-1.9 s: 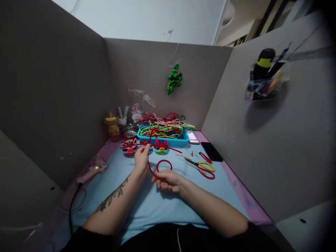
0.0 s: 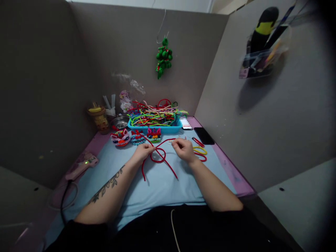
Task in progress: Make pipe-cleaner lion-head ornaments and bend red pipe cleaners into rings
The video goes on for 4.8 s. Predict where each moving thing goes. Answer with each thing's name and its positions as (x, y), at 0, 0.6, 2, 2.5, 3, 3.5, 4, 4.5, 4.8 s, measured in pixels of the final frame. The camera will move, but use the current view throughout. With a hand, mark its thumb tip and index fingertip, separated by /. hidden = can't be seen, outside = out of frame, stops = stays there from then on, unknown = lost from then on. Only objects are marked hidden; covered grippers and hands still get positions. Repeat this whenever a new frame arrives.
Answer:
bunch of red pipe cleaners: (155, 148) (156, 150) (159, 149) (156, 146) (157, 147) (161, 150) (156, 155) (143, 173) (141, 180)
left hand: (157, 148)/(152, 152) (157, 150)/(153, 153) (160, 149)/(156, 153) (157, 144)/(153, 149) (159, 146)/(158, 149) (161, 153)/(159, 154) (164, 159)/(164, 157) (161, 147)/(160, 153) (162, 150)/(161, 156)
right hand: (173, 143)/(172, 147) (166, 152)/(167, 155) (173, 138)/(174, 142) (159, 150)/(159, 149) (157, 152)/(159, 154) (175, 135)/(174, 134) (174, 138)/(174, 139) (163, 148)/(159, 141) (162, 146)/(163, 143)

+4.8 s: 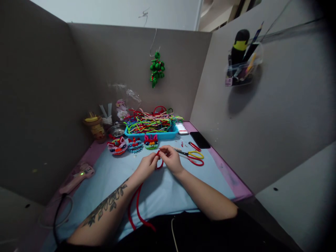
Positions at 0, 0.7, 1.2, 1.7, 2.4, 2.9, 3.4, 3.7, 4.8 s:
bunch of red pipe cleaners: (139, 189) (138, 191) (137, 192) (155, 156) (158, 145) (158, 149) (157, 143) (159, 142) (130, 131)
left hand: (159, 157)/(159, 163) (158, 158)/(159, 162) (158, 158)/(159, 163) (156, 155)/(156, 160) (145, 152)/(145, 154) (148, 155)/(147, 159) (139, 147)/(140, 148) (141, 149)/(141, 151) (133, 142)/(134, 144)
right hand: (160, 152)/(160, 149) (160, 152)/(159, 150) (159, 154)/(158, 153) (177, 139)/(176, 140) (182, 136)/(183, 139) (183, 135)/(185, 138) (180, 137)/(180, 138) (183, 136)/(181, 136) (163, 108)/(161, 105)

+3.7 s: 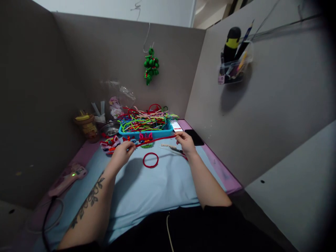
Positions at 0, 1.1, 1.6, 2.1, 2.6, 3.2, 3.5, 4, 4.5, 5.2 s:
bunch of red pipe cleaners: (153, 141) (123, 130) (120, 128) (134, 130) (137, 130) (144, 134) (143, 132) (154, 139) (160, 140) (168, 147)
single red pipe cleaner: (154, 105) (150, 105) (155, 88) (151, 141) (154, 145) (160, 148) (160, 160) (133, 184) (137, 177) (159, 163)
left hand: (135, 148)/(135, 150) (127, 141)/(128, 143) (125, 139)/(126, 142) (139, 143)/(139, 144) (139, 142)/(139, 144) (138, 145)/(137, 147) (137, 144)/(135, 145) (149, 150)/(147, 152) (160, 160)/(155, 163) (159, 157)/(155, 162)
right hand: (177, 134)/(175, 134) (157, 107)/(155, 103) (156, 90)/(156, 93) (152, 143)/(150, 148) (170, 133)/(169, 134) (177, 133)/(177, 136) (179, 155)/(176, 156) (161, 146)/(162, 146) (163, 146)/(164, 146) (184, 131)/(184, 133)

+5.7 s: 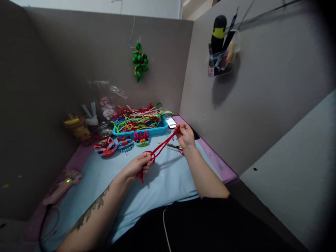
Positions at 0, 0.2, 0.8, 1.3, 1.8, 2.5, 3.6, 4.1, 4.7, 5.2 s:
bunch of red pipe cleaners: (162, 146) (163, 146) (165, 147) (164, 146) (137, 182) (135, 189) (133, 191) (149, 144) (154, 138) (154, 136)
left hand: (154, 156)/(148, 160) (154, 157)/(149, 160) (154, 159)/(149, 162) (147, 163)/(144, 165) (146, 155)/(151, 154) (146, 152)/(148, 156) (146, 153)/(148, 159) (141, 151)/(143, 154) (132, 149)/(131, 153) (131, 148)/(130, 150)
right hand: (180, 123)/(181, 127) (180, 123)/(182, 126) (184, 121)/(187, 125) (184, 122)/(187, 124) (155, 141)/(155, 140) (150, 150)/(148, 144) (150, 154)/(145, 152) (171, 133)/(168, 134) (183, 127)/(180, 128) (184, 126)/(181, 128)

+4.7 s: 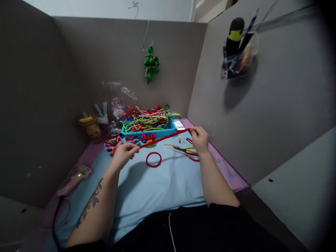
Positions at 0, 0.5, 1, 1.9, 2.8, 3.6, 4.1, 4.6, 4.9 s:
bunch of red pipe cleaners: (162, 139) (162, 137) (151, 137) (152, 136) (132, 147) (152, 152) (142, 149) (153, 148) (152, 148)
left hand: (140, 148)/(138, 152) (139, 148)/(137, 149) (119, 139)/(122, 141) (124, 139)/(125, 137) (133, 141)/(134, 141) (151, 148)/(151, 148) (144, 143)/(142, 147) (155, 151)/(154, 152) (154, 149)/(153, 151)
right hand: (191, 129)/(189, 130) (193, 129)/(190, 130) (181, 135)/(183, 140) (194, 137)/(197, 140) (152, 166)/(154, 168) (152, 151)/(155, 152) (166, 139)/(168, 140) (154, 149)/(157, 149) (155, 148)/(157, 149)

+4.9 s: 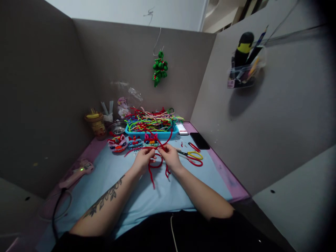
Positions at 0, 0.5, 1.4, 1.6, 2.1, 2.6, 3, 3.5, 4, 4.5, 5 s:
bunch of red pipe cleaners: (155, 148) (155, 149) (146, 145) (147, 147) (136, 141) (152, 150) (152, 148) (145, 145) (154, 150) stops
left hand: (158, 149)/(156, 151) (157, 149)/(155, 150) (146, 142)/(143, 143) (146, 147)/(143, 144) (139, 140)/(137, 140) (154, 149)/(154, 150) (153, 147)/(150, 146) (146, 144)/(141, 141) (156, 151)/(152, 149) stops
right hand: (158, 149)/(160, 150) (156, 150)/(158, 154) (162, 151)/(163, 156) (170, 150)/(172, 154) (178, 139)/(177, 140) (153, 157)/(154, 155) (158, 152)/(156, 150) (174, 139)/(170, 141) (157, 152)/(157, 152) (154, 156)/(152, 155) (154, 157)/(154, 157)

